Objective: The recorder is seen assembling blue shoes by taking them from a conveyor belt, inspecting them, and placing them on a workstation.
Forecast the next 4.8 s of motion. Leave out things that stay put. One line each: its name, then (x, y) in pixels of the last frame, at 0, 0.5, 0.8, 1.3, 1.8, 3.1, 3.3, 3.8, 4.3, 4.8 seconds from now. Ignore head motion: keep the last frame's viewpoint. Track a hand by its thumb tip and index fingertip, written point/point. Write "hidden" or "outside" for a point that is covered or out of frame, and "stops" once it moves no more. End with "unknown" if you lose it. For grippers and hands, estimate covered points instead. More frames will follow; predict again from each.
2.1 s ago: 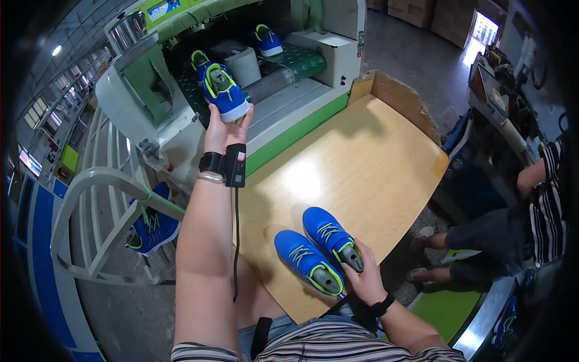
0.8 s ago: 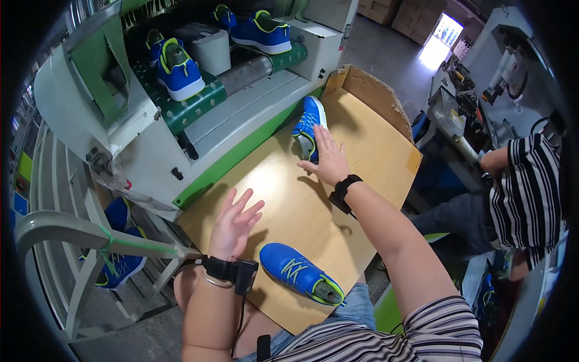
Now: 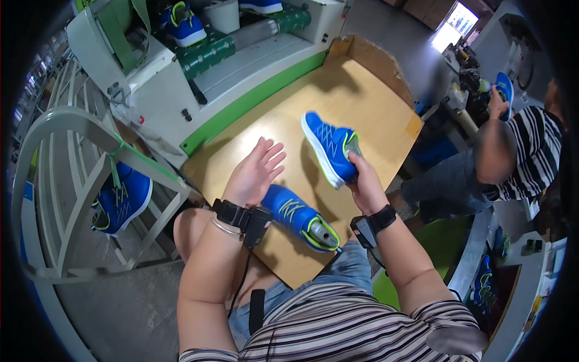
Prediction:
blue sneaker with lime trim: (303, 219) (296, 217) (295, 217) (311, 191) (284, 13) (240, 1) stops
blue sneaker with lime trim: (330, 149) (237, 75) (208, 50) (202, 46) (200, 41) (168, 23) stops
blue sneaker with lime trim: hidden hidden hidden hidden (305, 61) (318, 160) (294, 202) stops
left hand: (259, 143)/(272, 145) (205, 69)/(255, 67) (195, 63)/(231, 57) (195, 72)/(215, 62) (188, 89)/(203, 70) (229, 156)/(230, 148) (248, 169)/(243, 157) (253, 173)/(251, 164) stops
right hand: (349, 154)/(339, 154) (312, 253)/(319, 211) (312, 247)/(317, 211) (343, 186)/(340, 173) (287, 10)/outside (286, 167)/(278, 158) (273, 221)/(269, 218) (278, 210)/(277, 205) stops

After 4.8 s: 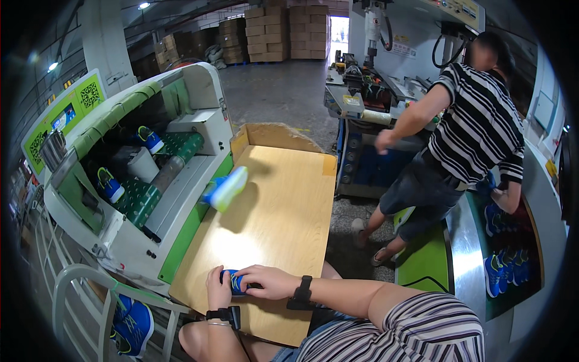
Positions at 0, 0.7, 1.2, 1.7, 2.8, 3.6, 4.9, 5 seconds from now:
blue sneaker with lime trim: (241, 282) (241, 283) (244, 286) (249, 284) (259, 293) (260, 293) stops
blue sneaker with lime trim: (226, 188) (226, 188) (248, 187) (268, 215) (256, 267) (266, 271) stops
blue sneaker with lime trim: hidden hidden hidden hidden (224, 188) (224, 188) (252, 201) (261, 213)
left hand: (226, 274)/(219, 267) (231, 272)/(216, 268) (236, 274)/(226, 269) (238, 269)/(218, 257) (247, 280)/(225, 260) (247, 282)/(227, 263) (247, 286)/(230, 265) (249, 282)/(231, 260)
right hand: (250, 292)/(248, 289) (249, 286)/(242, 281) (265, 208)/(260, 177) (291, 220)/(291, 204) (287, 277)/(284, 258) (279, 241)/(277, 245) (256, 209)/(252, 187) (272, 222)/(262, 200)

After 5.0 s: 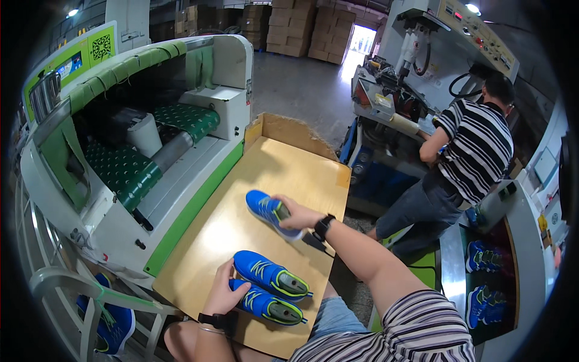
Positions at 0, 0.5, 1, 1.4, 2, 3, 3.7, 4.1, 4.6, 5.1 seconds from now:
blue sneaker with lime trim: (267, 303) (273, 310) (277, 313) (274, 313) (267, 310) stops
blue sneaker with lime trim: (274, 214) (300, 267) (301, 265) (299, 268) (303, 255) (305, 256) (235, 153) (177, 109) (167, 114) (167, 114)
blue sneaker with lime trim: hidden hidden (245, 187) (245, 187) (245, 187) (139, 169) (123, 159) stops
blue sneaker with lime trim: hidden hidden hidden hidden hidden hidden hidden (242, 182) (275, 182) (278, 180)
left hand: (248, 286)/(230, 259) (257, 290)/(239, 262) (259, 290)/(241, 264) (258, 289)/(240, 262) (241, 212)/(211, 198) (124, 178)/(140, 176) (192, 255)/(200, 246) (210, 253)/(212, 247) (213, 253)/(216, 247) (215, 250)/(216, 244)
right hand: (281, 225)/(273, 199) (308, 282)/(299, 256) (310, 277)/(311, 254) (309, 277)/(310, 253) (311, 279)/(311, 256) (313, 281)/(314, 255) (273, 161)/(270, 148) (205, 121)/(215, 107) (280, 185)/(290, 173) (274, 175)/(291, 181)

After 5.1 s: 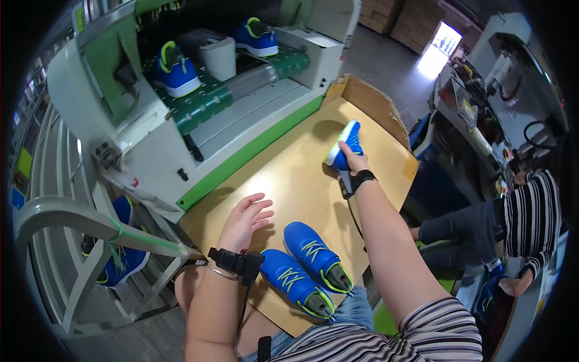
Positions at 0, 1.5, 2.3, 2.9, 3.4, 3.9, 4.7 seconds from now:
blue sneaker with lime trim: (297, 284) (297, 284) (297, 284) (297, 284) (297, 284) (317, 263) (315, 264)
blue sneaker with lime trim: (318, 257) (319, 250) (254, 33) stops
blue sneaker with lime trim: (345, 147) (196, 89) (167, 77) stops
blue sneaker with lime trim: hidden hidden (318, 168) (358, 182) (241, 211) (220, 125) (193, 95)
left hand: (260, 203)/(262, 197) (195, 125)/(215, 118) (244, 200)/(246, 191) (255, 203)/(260, 194) (214, 220)/(266, 199) (189, 136)/(235, 121) (188, 135)/(194, 125)
right hand: (340, 141)/(353, 152) (337, 265)/(340, 246) (275, 108)/(282, 80) (348, 184)/(364, 164) (313, 296)/(316, 242) (334, 287)/(338, 254) (330, 291)/(336, 258)

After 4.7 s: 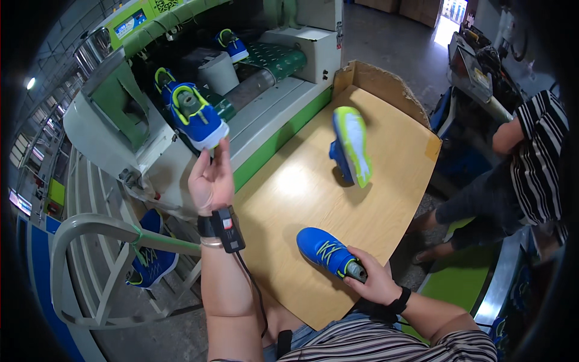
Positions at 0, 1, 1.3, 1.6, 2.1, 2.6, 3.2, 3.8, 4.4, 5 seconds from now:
blue sneaker with lime trim: (331, 254) (246, 55) (233, 46) stops
blue sneaker with lime trim: (196, 115) (143, 95) stops
blue sneaker with lime trim: (351, 147) (351, 147) (291, 155) (307, 209) (319, 242) (330, 225) (331, 221) (314, 239) (317, 240) (311, 253)
blue sneaker with lime trim: hidden hidden hidden hidden hidden hidden (333, 129) (333, 129) (329, 180) (341, 246)
left hand: (202, 147)/(208, 136) (214, 172)/(226, 149) (257, 184)/(250, 169) (271, 192)/(264, 177) (293, 230)/(292, 217) (290, 219)/(287, 211) (295, 222)/(290, 225) (289, 214)/(286, 219) (317, 221)/(322, 226) (314, 229)/(313, 229)
right hand: (347, 281)/(352, 248) (266, 61)/(277, 32) (304, 148)/(318, 140) (315, 215)/(331, 201) (329, 243)/(338, 224) (337, 242)/(347, 215) (341, 242)/(351, 215) (315, 150)/(335, 121) (344, 197)/(345, 160) (337, 250)/(346, 219)

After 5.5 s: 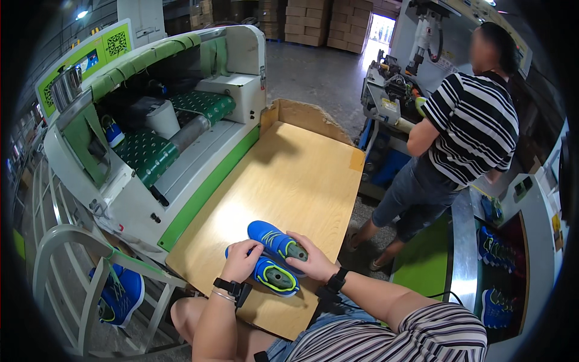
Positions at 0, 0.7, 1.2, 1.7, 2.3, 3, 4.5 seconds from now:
blue sneaker with lime trim: (278, 243) (276, 242) (275, 243) (275, 242) (278, 228) (290, 226) (182, 102)
blue sneaker with lime trim: hidden (244, 198) (244, 198) (244, 198) (239, 202) (227, 182) (139, 143)
left hand: (261, 247)/(261, 248) (261, 247)/(261, 248) (262, 247)/(261, 249) (259, 246)/(260, 244) (216, 196)/(206, 198) (218, 182)/(215, 177) (224, 236)/(214, 226)
right hand: (288, 261)/(289, 233) (288, 261)/(289, 233) (288, 261)/(289, 233) (288, 262)/(289, 234) (283, 266)/(283, 238) (288, 263)/(288, 235) (211, 105)/(218, 77)

